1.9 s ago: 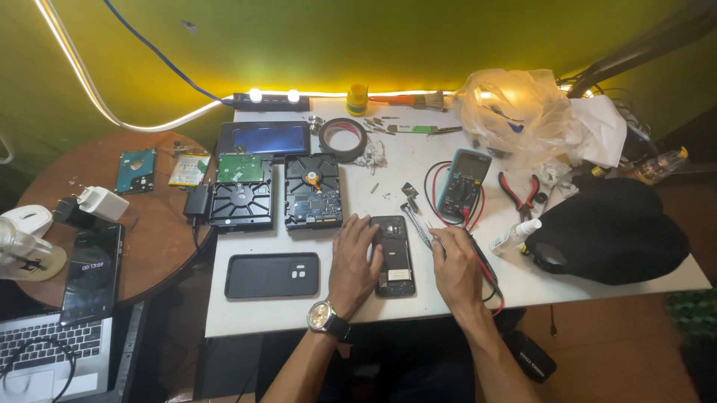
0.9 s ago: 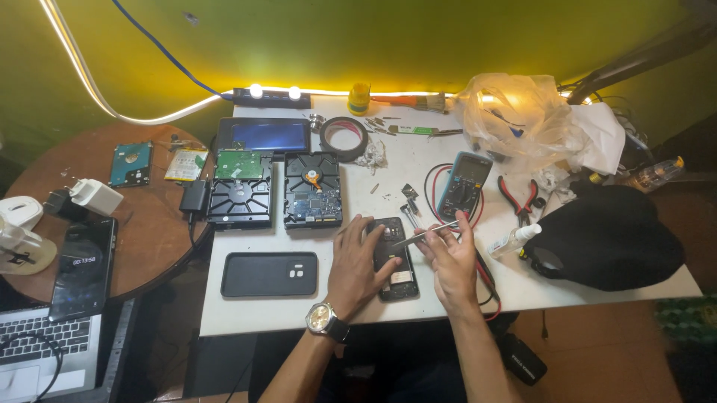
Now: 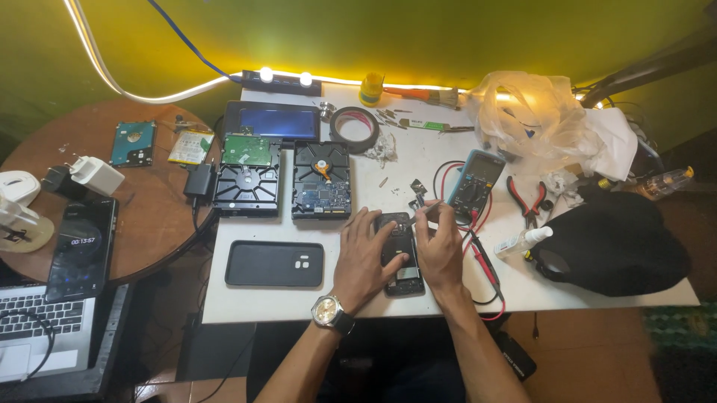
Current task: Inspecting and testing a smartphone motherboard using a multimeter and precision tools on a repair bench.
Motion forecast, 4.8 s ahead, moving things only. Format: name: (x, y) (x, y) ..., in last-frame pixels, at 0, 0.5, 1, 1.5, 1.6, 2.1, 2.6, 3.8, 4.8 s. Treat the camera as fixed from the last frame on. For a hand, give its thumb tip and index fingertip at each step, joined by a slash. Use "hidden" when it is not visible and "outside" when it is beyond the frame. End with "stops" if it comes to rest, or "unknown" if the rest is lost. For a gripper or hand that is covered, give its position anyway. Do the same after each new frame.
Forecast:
metal tweezers: (421, 214) (438, 213) (450, 217) (454, 215) (454, 215) (453, 214) (453, 213) (437, 214) (440, 217)
left hand: (406, 254)/(394, 224) (406, 255)/(394, 224) (414, 242)/(407, 231) (412, 228)/(406, 222) (411, 225)/(408, 223) (411, 224)/(408, 223) (412, 222)/(412, 222) (402, 230)/(401, 229) (386, 230)/(394, 217)
right hand: (422, 211)/(430, 204) (427, 215)/(433, 209) (448, 216)/(448, 211) (451, 218)/(454, 215) (452, 218)/(453, 215) (449, 219)/(452, 214) (448, 218)/(453, 214) (441, 225)/(440, 213) (444, 223)/(445, 210)

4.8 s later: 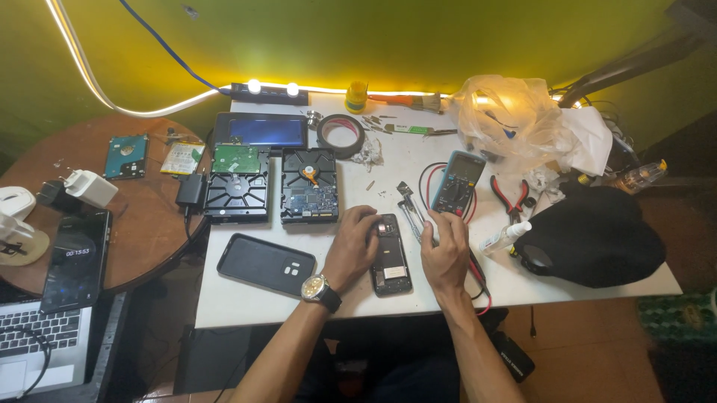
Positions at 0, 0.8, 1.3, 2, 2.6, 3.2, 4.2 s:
metal tweezers: (425, 217) (403, 243) (406, 247) (399, 245) stops
right hand: (428, 223)/(429, 211) (411, 250)/(405, 241) stops

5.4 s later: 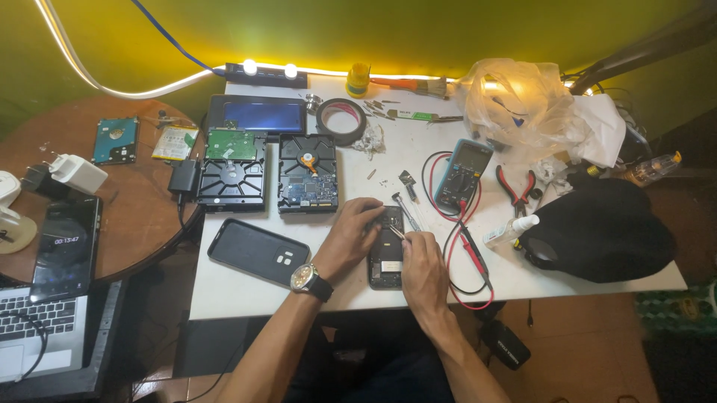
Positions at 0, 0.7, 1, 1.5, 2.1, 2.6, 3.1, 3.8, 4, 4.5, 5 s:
metal tweezers: (399, 233) (399, 231) (399, 228) (406, 234) (384, 221) (397, 206) (403, 197) (407, 202) (408, 198) (408, 202) (391, 221)
left hand: (377, 227)/(384, 208) (372, 225)/(383, 207) (373, 226)/(383, 207) (372, 226)/(382, 207) (373, 226)/(381, 205) (372, 225)/(378, 202) (375, 223)/(371, 201) (374, 223)/(373, 203) (375, 223)/(373, 203) (374, 224)/(374, 204) (374, 224)/(378, 212)
right hand: (407, 240)/(406, 238) (408, 237)/(406, 234) (407, 234)/(406, 231) (403, 241)/(410, 234) (383, 224)/(382, 213) (390, 205)/(389, 206) (394, 195)/(392, 196) (394, 200)/(393, 202) (395, 196)/(394, 198) (396, 201)/(393, 204) (387, 225)/(384, 216)

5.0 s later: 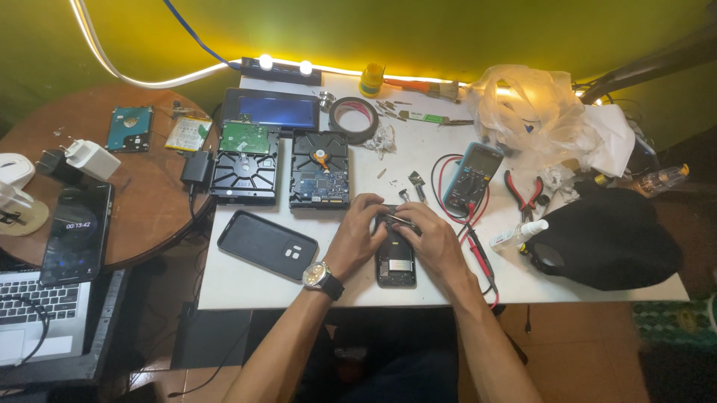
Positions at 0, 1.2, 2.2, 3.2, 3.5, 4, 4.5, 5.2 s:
metal tweezers: (400, 221) (399, 218) (439, 220) hidden hidden hidden hidden hidden
precision screwdriver: (406, 196) (406, 196) (406, 196) (443, 210) (467, 242) (507, 223) (519, 242) (591, 255)
left hand: (383, 223)/(387, 212) (386, 222)/(386, 219) (390, 225)/(392, 217) (407, 245)/(401, 212) (406, 240)/(395, 205) (404, 235)/(396, 209) (399, 232)/(395, 209) (398, 233)/(397, 210)
right hand: (397, 224)/(393, 216) (396, 222)/(391, 217) (446, 236)/(440, 223) (422, 219)/(423, 205) (444, 222)/(443, 205) (473, 215)/(473, 199) (452, 225)/(455, 209) (446, 223)/(472, 188)

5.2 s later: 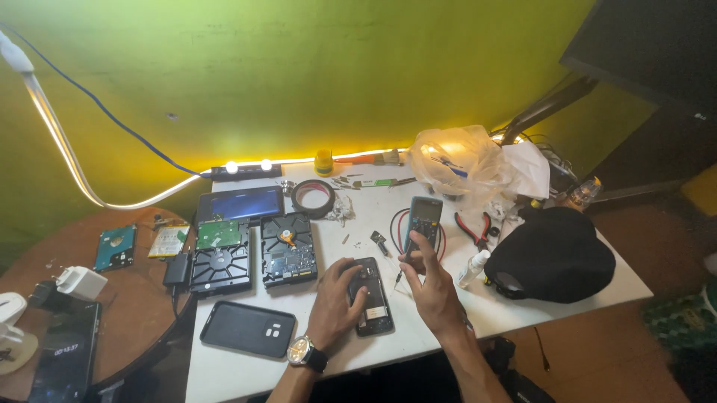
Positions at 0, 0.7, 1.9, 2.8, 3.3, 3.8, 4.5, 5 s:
precision screwdriver: (403, 264) (432, 263) (300, 237) (219, 256) (215, 262) (224, 265) (249, 254) (258, 252)
left hand: (364, 288)/(361, 268) (366, 287)/(362, 266) (352, 303)/(347, 272) (359, 304)/(347, 277) stops
right hand: (402, 269)/(413, 234) (404, 262)/(413, 224) (376, 267)/(391, 231) (360, 277)/(371, 239) (350, 278)/(357, 249) (347, 277)/(355, 249) (351, 274)/(350, 249) (355, 269)/(360, 239)

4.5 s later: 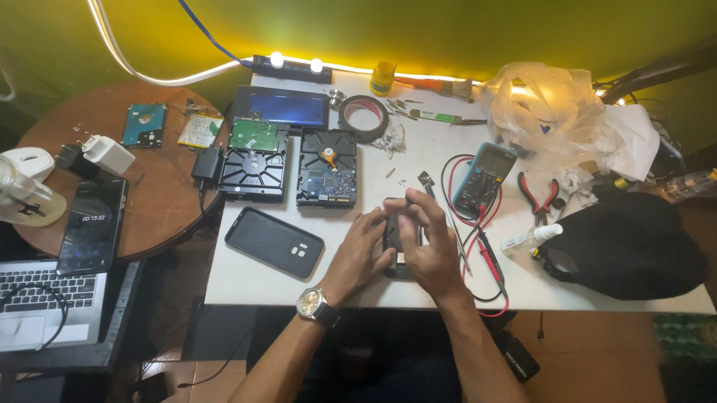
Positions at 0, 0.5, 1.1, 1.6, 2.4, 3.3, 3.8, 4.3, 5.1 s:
precision screwdriver: (404, 208) (408, 207) (405, 209) (406, 205) (411, 202) (456, 200) (476, 215) (456, 222) (426, 233)
left hand: (397, 249)/(390, 218) (398, 249)/(392, 217) (389, 242)/(394, 224) (374, 236)/(390, 224) (374, 236)/(389, 223) (389, 233)/(389, 231) (400, 187)/(399, 187) (386, 222)/(392, 201) (387, 235)/(393, 215)
right hand: (399, 218)/(407, 190) (405, 213)/(422, 181) (399, 215)/(416, 183) (396, 214)/(419, 179) (408, 214)/(429, 171) (451, 209)/(498, 173) (478, 221)/(529, 192) (449, 231)/(493, 199) (423, 241)/(453, 210)

